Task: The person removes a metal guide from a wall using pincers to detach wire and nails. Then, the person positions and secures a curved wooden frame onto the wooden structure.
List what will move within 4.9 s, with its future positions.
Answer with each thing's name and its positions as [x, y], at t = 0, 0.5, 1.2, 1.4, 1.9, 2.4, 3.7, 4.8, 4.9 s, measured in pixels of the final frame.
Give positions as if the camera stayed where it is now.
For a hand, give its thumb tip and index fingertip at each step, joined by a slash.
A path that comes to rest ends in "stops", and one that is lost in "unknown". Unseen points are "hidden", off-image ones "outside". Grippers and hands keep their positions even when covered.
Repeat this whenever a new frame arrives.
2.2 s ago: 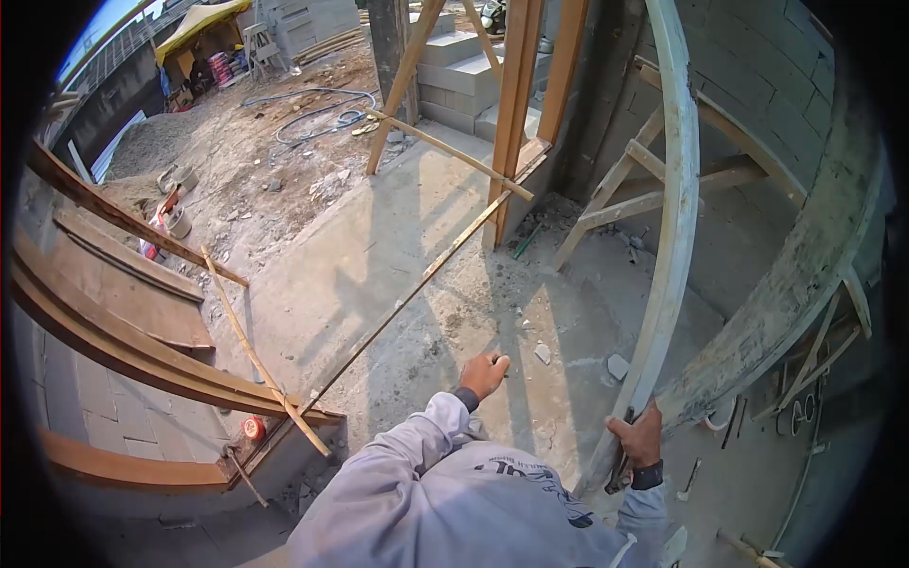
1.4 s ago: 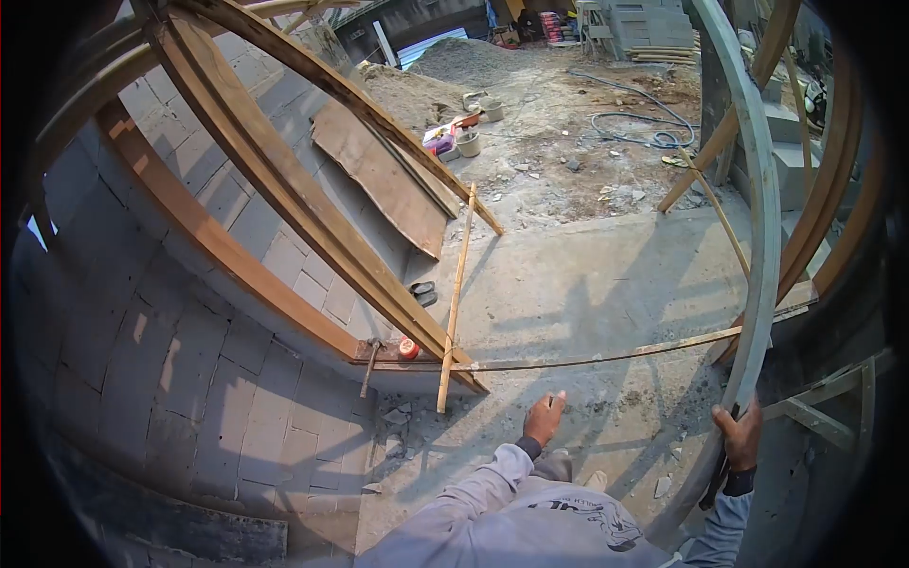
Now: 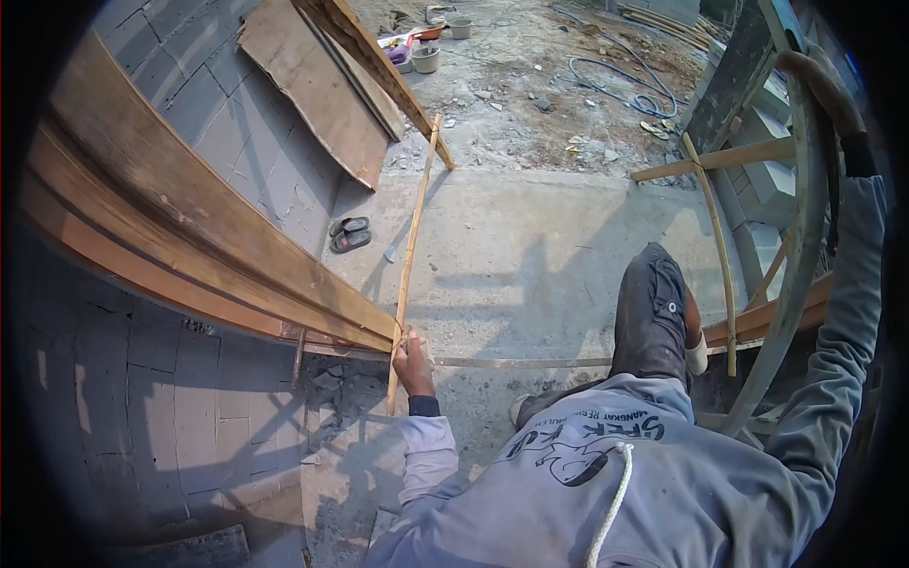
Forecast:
long metal straightedge: [811, 177] [593, 75] [513, 44] [486, 35] [408, 0] [350, 8] [233, 64] hidden hidden
long-handled steel pincers: [831, 185] [619, 94] [562, 84] [537, 76] [454, 20] [367, 6] [280, 80] [354, 14] [388, 22]
small bunch of nails: hidden hidden [452, 177] [445, 175] hidden hidden hidden [553, 211] [574, 217]
left hand: [411, 337]/[418, 342] [383, 371]/[401, 370] [458, 161]/[454, 181] [453, 161]/[449, 180] [442, 168]/[438, 185] [372, 204]/[378, 216] [448, 176]/[461, 181] [543, 207]/[541, 211] [564, 215]/[562, 218]
right hand: [781, 56]/[784, 48] [578, 73]/[589, 78] [525, 64]/[531, 66] [499, 55]/[504, 56] [415, 11]/[419, 10] outside [251, 79]/[250, 74] outside outside

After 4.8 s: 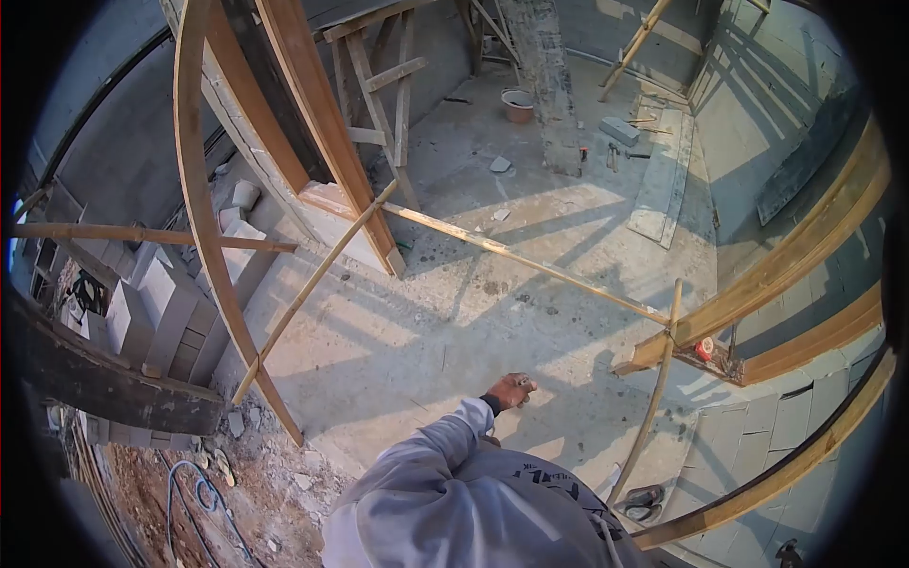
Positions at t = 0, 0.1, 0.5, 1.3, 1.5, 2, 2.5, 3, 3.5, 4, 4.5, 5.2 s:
long-handled steel pincers: [788, 555] [769, 534] [621, 264] [461, 158] [471, 148] [464, 156] [497, 124] [472, 128] [382, 38] outside outside outside
small bunch of nails: [523, 382] [507, 362] [515, 337] [476, 245] [468, 228] [453, 194] hidden hidden hidden hidden hidden hidden
left hand: [537, 385]/[532, 391] [524, 363]/[517, 370] [525, 311]/[533, 329] [474, 161]/[477, 169] [478, 149]/[474, 158] [444, 185]/[454, 190] [498, 132]/[508, 134] [458, 119]/[464, 125] [386, 117]/[392, 121] [332, 114]/[338, 117] [280, 75]/[285, 78] [223, 25]/[219, 34]

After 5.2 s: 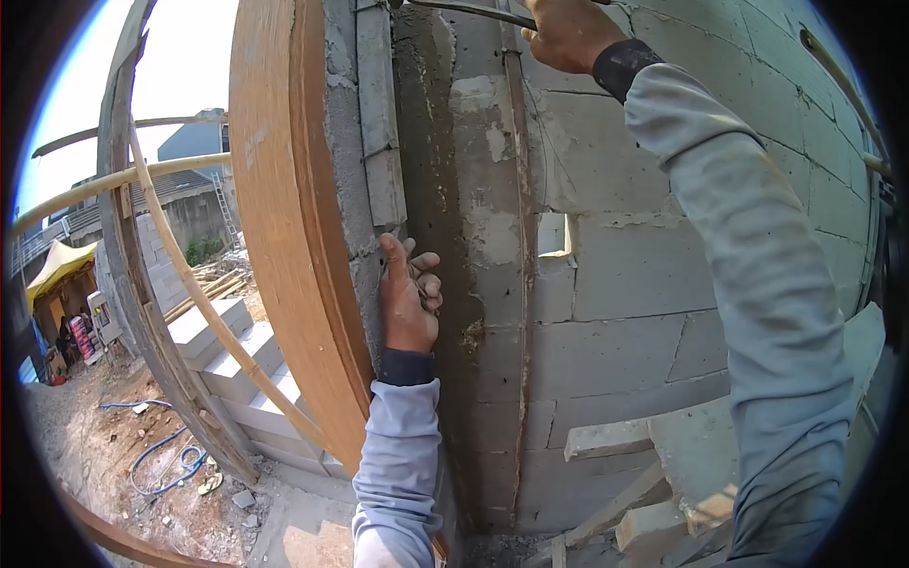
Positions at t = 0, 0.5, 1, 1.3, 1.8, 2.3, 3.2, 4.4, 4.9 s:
long-handled steel pincers: [469, 7] [488, 4] [453, 7] [456, 4] outside [460, 12] [475, 14] [475, 6] [464, 10]
left hand: [385, 242]/[416, 245] [369, 205]/[408, 210] [376, 208]/[411, 210] stops
right hand: [539, 26]/outside [539, 12]/outside [539, 10]/outside outside outside [549, 24]/[541, 7] [552, 30]/[552, 3] outside [526, 26]/outside

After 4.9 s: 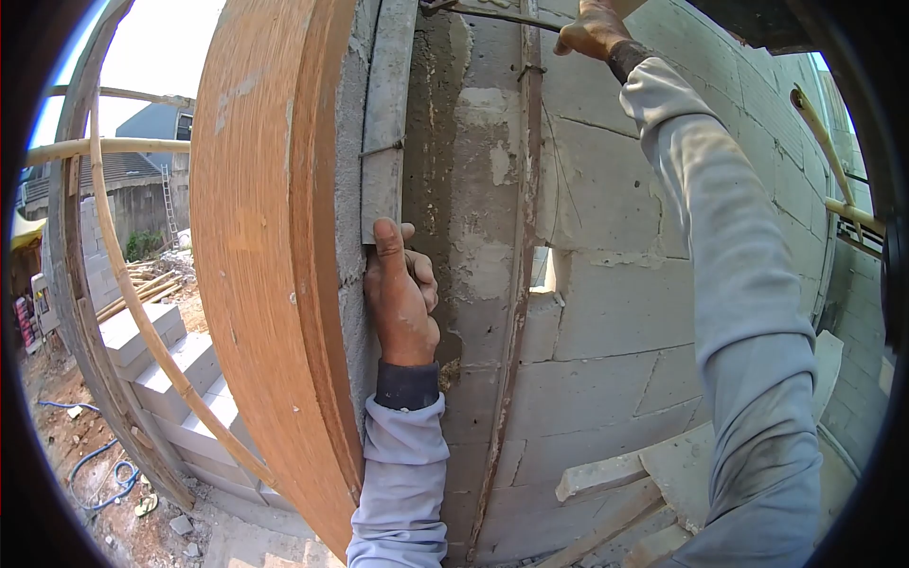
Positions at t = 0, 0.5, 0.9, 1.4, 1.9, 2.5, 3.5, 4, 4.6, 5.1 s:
long-handled steel pincers: [494, 14] [497, 13] [499, 12] [503, 17] [507, 21] [651, 174] [484, 176] [497, 179] [501, 155] [488, 119]
left hand: [380, 225]/[409, 233] [380, 226]/[408, 234] [380, 224]/[409, 234] [379, 225]/[411, 236] [382, 224]/[410, 235] [385, 224]/[411, 233] [440, 233]/[449, 239] [505, 186]/[518, 212] [500, 143]/[527, 172] [499, 110]/[538, 131]
right hand: [557, 45]/outside [587, 6]/outside [594, 15]/outside outside [579, 63]/[583, 54] [627, 225]/[624, 205] [544, 230]/[536, 198] [568, 216]/[576, 215] [590, 167]/[597, 154] [574, 139]/[599, 113]

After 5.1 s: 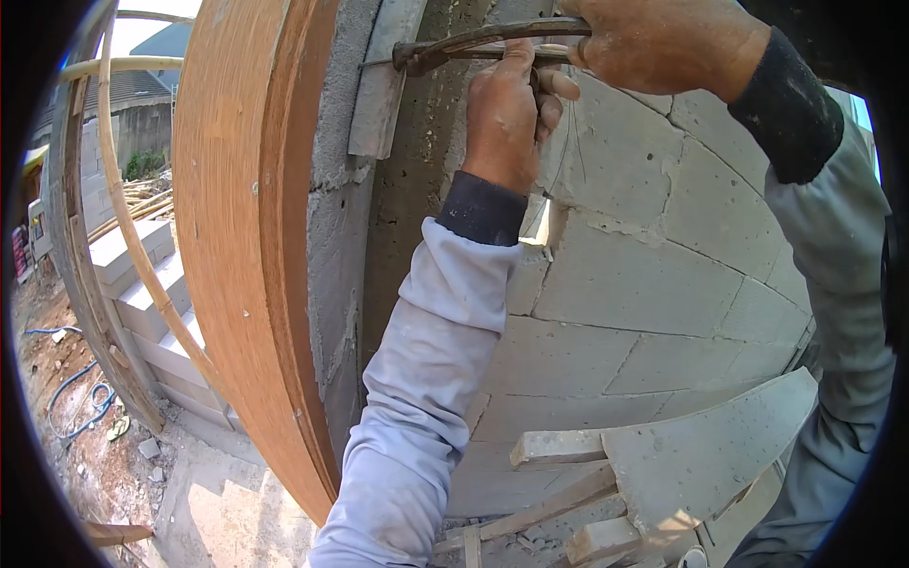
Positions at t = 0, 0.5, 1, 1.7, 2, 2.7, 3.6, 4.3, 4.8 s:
long-handled steel pincers: [500, 41] [516, 53] [514, 75] [524, 100] [523, 121] [499, 85] [496, 61] [510, 79] [511, 63]
bent wire and nail fastener: [379, 62] [379, 62] [379, 62] [379, 62] [379, 62] [379, 62] [379, 62] [398, 62] [396, 58]
small bunch of nails: hidden hidden hidden hidden [397, 212] [394, 193] [393, 196] [389, 211] [395, 211]
left hand: [515, 39]/[553, 67] [498, 64]/[535, 95] [348, 138]/[395, 150] [365, 132]/[402, 149] [364, 131]/[403, 148] [364, 133]/[408, 148] [363, 132]/[406, 149] [360, 150]/[404, 166] [362, 155]/[402, 169]
right hand: [588, 69]/[620, 54] [631, 102]/[607, 76] [605, 132]/[596, 121] [590, 160]/[603, 165] [587, 160]/[585, 152] [540, 116]/[549, 70] [558, 75]/[560, 56] [578, 98]/[573, 58] [582, 87]/[578, 48]

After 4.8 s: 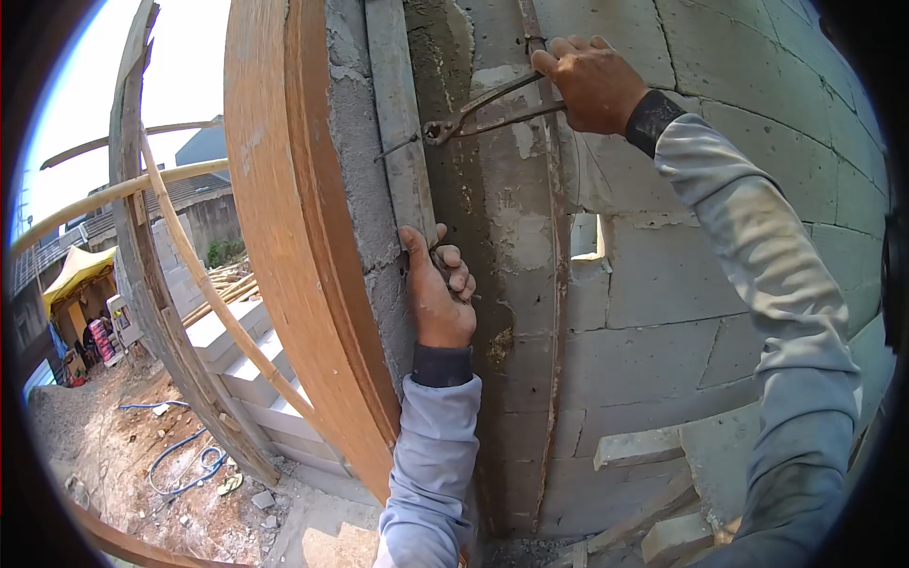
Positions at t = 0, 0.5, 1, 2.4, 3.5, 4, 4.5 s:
long-handled steel pincers: [500, 108] [524, 112] [820, 275] hidden hidden hidden hidden
bent wire and nail fastener: [401, 145] [407, 146] [767, 322] hidden hidden hidden hidden
left hand: [402, 231]/[442, 231] [402, 232]/[442, 232] [402, 228]/[444, 224] [415, 257]/[458, 262] [446, 265]/[481, 273] unknown
right hand: [569, 104]/[550, 70] [623, 88]/[586, 57] [865, 284]/[863, 259] [424, 3]/outside unknown

